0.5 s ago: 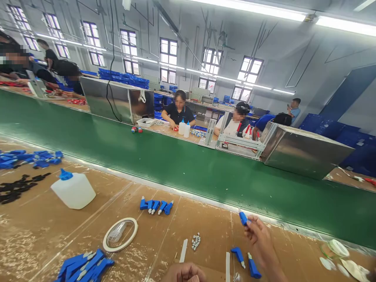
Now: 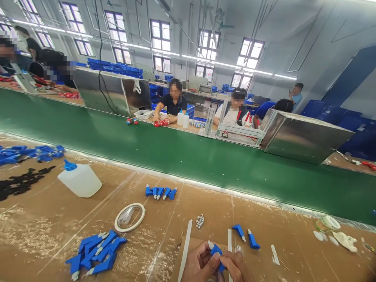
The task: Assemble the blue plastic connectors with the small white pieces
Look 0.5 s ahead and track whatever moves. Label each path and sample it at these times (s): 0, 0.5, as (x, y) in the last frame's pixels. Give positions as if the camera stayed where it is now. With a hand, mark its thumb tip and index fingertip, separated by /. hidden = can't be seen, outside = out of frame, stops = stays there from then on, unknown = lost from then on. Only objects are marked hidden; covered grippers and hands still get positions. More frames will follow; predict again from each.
blue connector with white tip: (217, 254) (197, 251)
left hand: (218, 253)/(220, 254) (197, 246)/(200, 240)

